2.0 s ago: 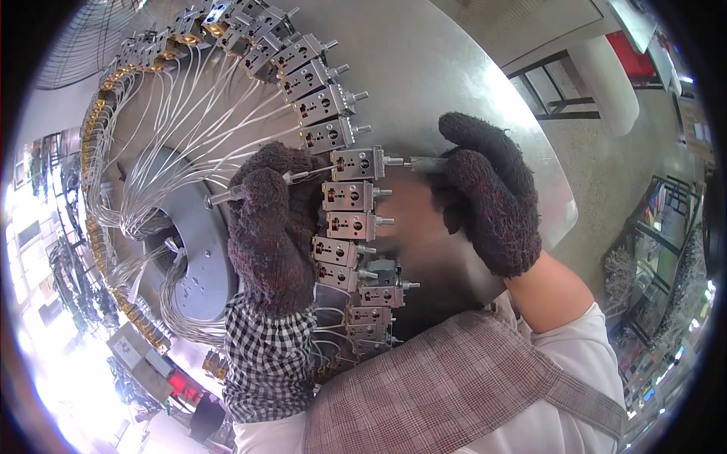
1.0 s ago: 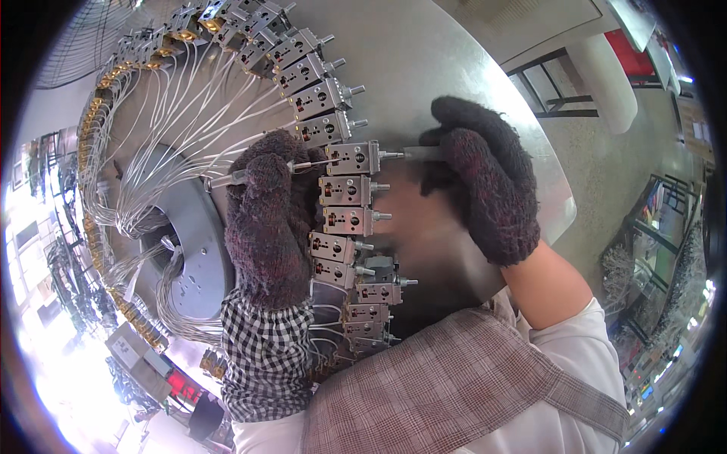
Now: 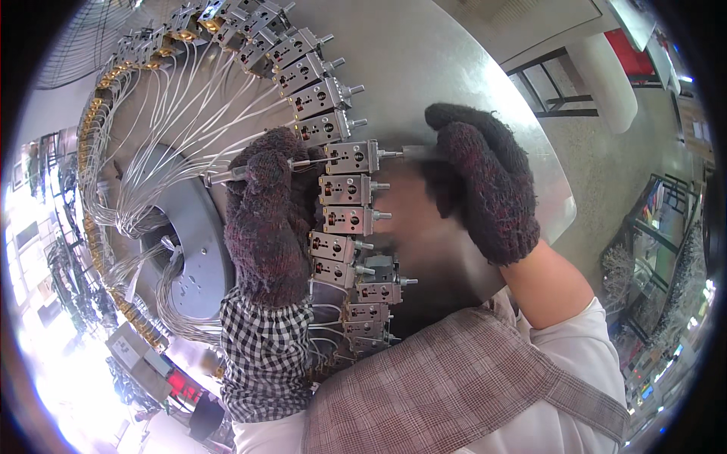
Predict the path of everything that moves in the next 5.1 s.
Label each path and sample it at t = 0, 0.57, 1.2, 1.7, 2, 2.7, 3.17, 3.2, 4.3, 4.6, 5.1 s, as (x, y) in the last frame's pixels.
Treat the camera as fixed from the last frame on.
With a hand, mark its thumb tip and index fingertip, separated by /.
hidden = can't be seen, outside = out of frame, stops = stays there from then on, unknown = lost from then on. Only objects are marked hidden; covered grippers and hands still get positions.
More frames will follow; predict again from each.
slim silver precision screwdriver: (266, 170) (265, 171) (258, 204) (264, 200) (258, 207) (262, 198) (269, 197) stops
grey-handled screwdriver: (426, 152) (425, 152) (426, 190) (409, 192) (398, 191) (420, 187) stops
left hand: (262, 153)/(281, 135) (264, 155)/(294, 137) (246, 196)/(268, 175) (267, 214)/(281, 170) (253, 199)/(284, 172) (251, 190)/(273, 169) (266, 188)/(286, 167) (263, 189)/(283, 168) (256, 194)/(281, 169) (260, 188)/(281, 163) (256, 185)/(278, 164)
right hand: (455, 128)/(436, 116) (457, 124)/(435, 119) (459, 181)/(448, 152) (440, 193)/(433, 157) (433, 183)/(420, 156) (444, 174)/(426, 161) (452, 158)/(429, 154) (453, 159)/(429, 155) (452, 168)/(432, 154) (459, 177)/(442, 146) (440, 188)/(422, 169)

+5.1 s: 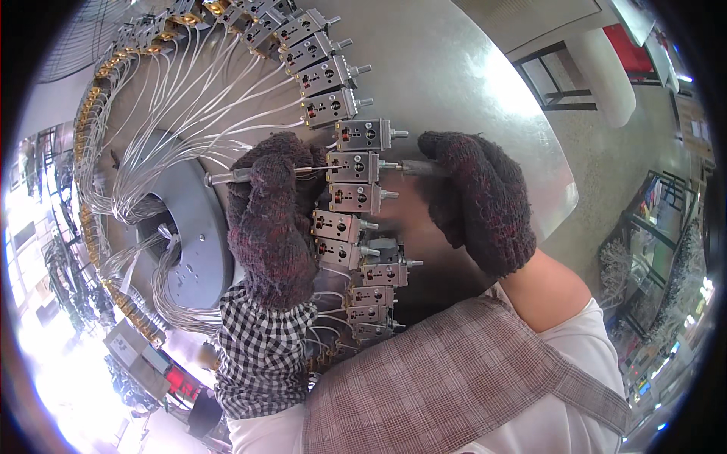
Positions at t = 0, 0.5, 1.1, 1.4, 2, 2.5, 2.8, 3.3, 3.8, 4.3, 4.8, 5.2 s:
slim silver precision screwdriver: (269, 173) (267, 176) (269, 206) (270, 207) (268, 207) (270, 206) (273, 206) (270, 204) (272, 205) (268, 217) (300, 215) (281, 240)
grey-handled screwdriver: (424, 168) (423, 171) (428, 203) (423, 205) (423, 207) (420, 204) (423, 202) (423, 204) (424, 204) (432, 204) (407, 250) (439, 233)
left hand: (259, 162)/(281, 143) (266, 164)/(291, 150) (259, 204)/(282, 179) (259, 197)/(290, 181) (261, 199)/(287, 182) (266, 198)/(290, 178) (268, 200)/(286, 179) (268, 193)/(293, 183) (270, 199)/(289, 182) (255, 218)/(285, 192) (296, 201)/(326, 190) (270, 240)/(296, 213)
right hand: (446, 167)/(427, 149) (453, 160)/(439, 132) (460, 203)/(448, 168) (449, 209)/(443, 168) (450, 210)/(452, 167) (450, 199)/(431, 180) (455, 190)/(433, 177) (457, 200)/(442, 169) (443, 211)/(433, 182) (464, 202)/(451, 171) (419, 260)/(422, 215) (471, 242)/(467, 203)

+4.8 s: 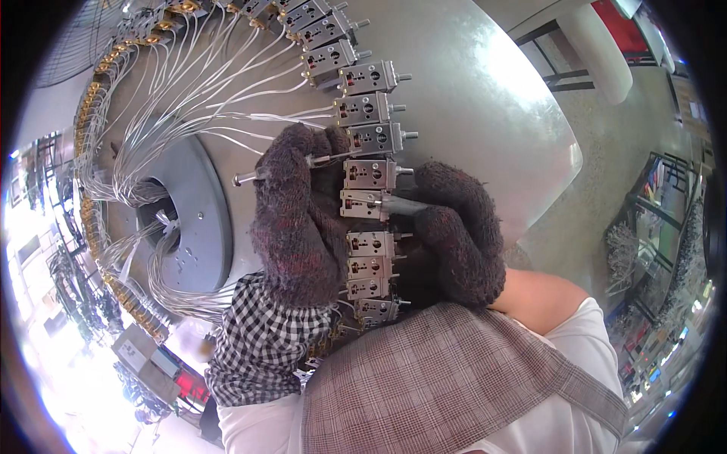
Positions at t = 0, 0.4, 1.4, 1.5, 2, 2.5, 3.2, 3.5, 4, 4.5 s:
slim silver precision screwdriver: (293, 167) (275, 197) (269, 193) (271, 193) stops
grey-handled screwdriver: (409, 208) (441, 191) (429, 190) (431, 192) (428, 191) stops
left hand: (288, 153)/(319, 139) (263, 196)/(290, 169) (257, 200)/(279, 162) (257, 198)/(278, 161) (255, 198)/(278, 162) (257, 195)/(280, 160) (263, 184)/(279, 163) (258, 190)/(286, 160) (265, 190)/(286, 158) (272, 187)/(291, 158)
right hand: (422, 217)/(422, 171) (476, 197)/(468, 159) (460, 194)/(447, 161) (459, 194)/(446, 162) (463, 188)/(449, 158) (453, 184)/(442, 153) (464, 181)/(439, 162) (458, 191)/(456, 150) (465, 172)/(443, 154) (460, 172)/(436, 160)

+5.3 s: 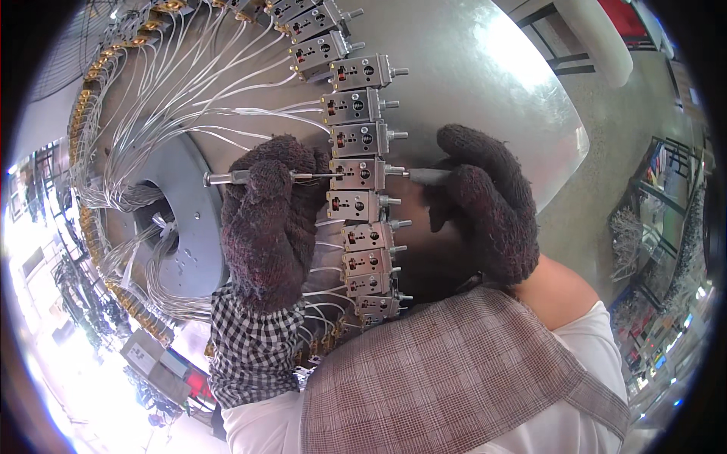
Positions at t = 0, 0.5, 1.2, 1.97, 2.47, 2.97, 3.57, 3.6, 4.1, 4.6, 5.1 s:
slim silver precision screwdriver: (268, 177) (267, 176) (271, 179) (270, 180) (267, 181) (267, 180) (268, 214) (269, 214) (272, 212) (276, 211) (266, 209)
grey-handled screwdriver: (432, 176) (430, 174) (429, 175) (429, 174) (429, 176) (429, 176) (432, 205) (431, 206) (432, 214) (427, 211) (424, 209)
left hand: (251, 172)/(283, 145) (268, 172)/(285, 147) (266, 172)/(287, 150) (272, 174)/(284, 149) (254, 180)/(281, 150) (262, 171)/(283, 151) (255, 221)/(277, 185) (255, 221)/(278, 185) (257, 217)/(280, 180) (264, 216)/(289, 177) (260, 207)/(264, 176)
right hand: (468, 161)/(444, 144) (466, 173)/(450, 140) (463, 162)/(441, 140) (443, 202)/(443, 151) (469, 165)/(447, 141) (473, 163)/(450, 136) (467, 203)/(458, 158) (466, 203)/(457, 158) (459, 226)/(459, 180) (452, 220)/(443, 179) (449, 217)/(441, 172)

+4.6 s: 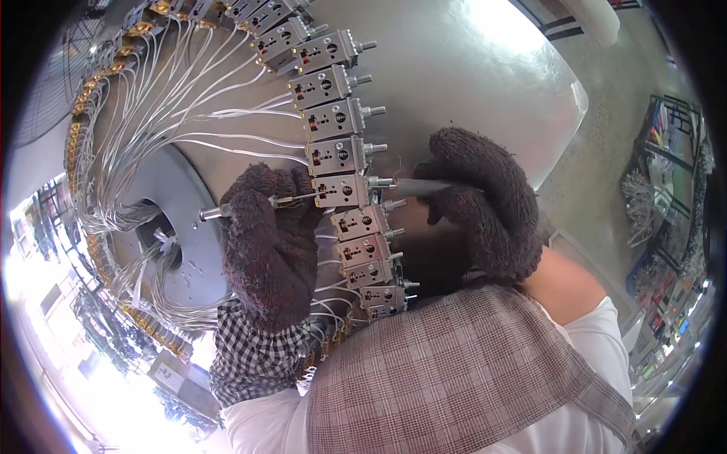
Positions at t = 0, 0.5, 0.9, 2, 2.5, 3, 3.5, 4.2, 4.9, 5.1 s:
slim silver precision screwdriver: (259, 205) (254, 207) (239, 209) (264, 204) (264, 202) (275, 205) (280, 206) (270, 205) (272, 210) (267, 226)
grey-handled screwdriver: (423, 187) (416, 184) (419, 187) (422, 180) (431, 180) (441, 188) (427, 183) (439, 180) (439, 183) (457, 192)
left hand: (247, 212)/(269, 169) (247, 205)/(249, 174) (250, 200)/(238, 184) (251, 208)/(274, 180) (260, 201)/(282, 173) (255, 198)/(288, 181) (273, 201)/(297, 185) (267, 198)/(292, 174) (266, 204)/(294, 180) (255, 224)/(276, 194)
right hand: (451, 193)/(435, 151) (446, 189)/(430, 142) (441, 199)/(429, 145) (440, 205)/(439, 147) (446, 183)/(444, 141) (468, 195)/(463, 138) (457, 167)/(438, 152) (471, 181)/(462, 131) (479, 176)/(463, 134) (491, 182)/(474, 143)

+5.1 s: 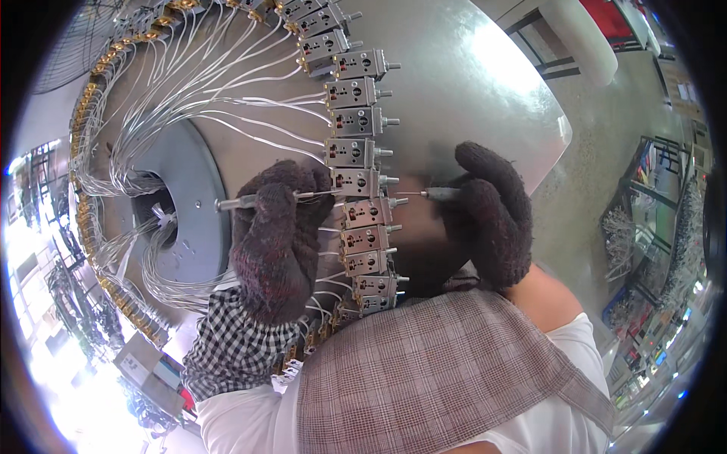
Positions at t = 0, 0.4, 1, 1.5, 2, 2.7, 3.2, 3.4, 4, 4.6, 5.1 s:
slim silver precision screwdriver: (276, 199) (292, 229) (288, 221) stops
grey-handled screwdriver: (443, 194) (433, 202) (431, 204) (433, 206) (431, 207) (433, 204) stops
left hand: (267, 194)/(288, 173) (281, 232)/(308, 210) (272, 218)/(318, 198) (272, 217)/(318, 192) (279, 219)/(325, 199) (280, 213)/(326, 197) (278, 208)/(330, 186) (279, 213)/(330, 195) (286, 210)/(336, 194) (287, 208)/(328, 194) (287, 209)/(337, 196)
right hand: (473, 186)/(461, 154) (467, 194)/(453, 158) (463, 200)/(451, 159) (457, 197)/(447, 162) (458, 198)/(446, 173) (461, 198)/(448, 163) (462, 196)/(448, 164) (458, 199)/(445, 167) (462, 199)/(452, 158) (460, 182)/(443, 166) (460, 195)/(447, 159)

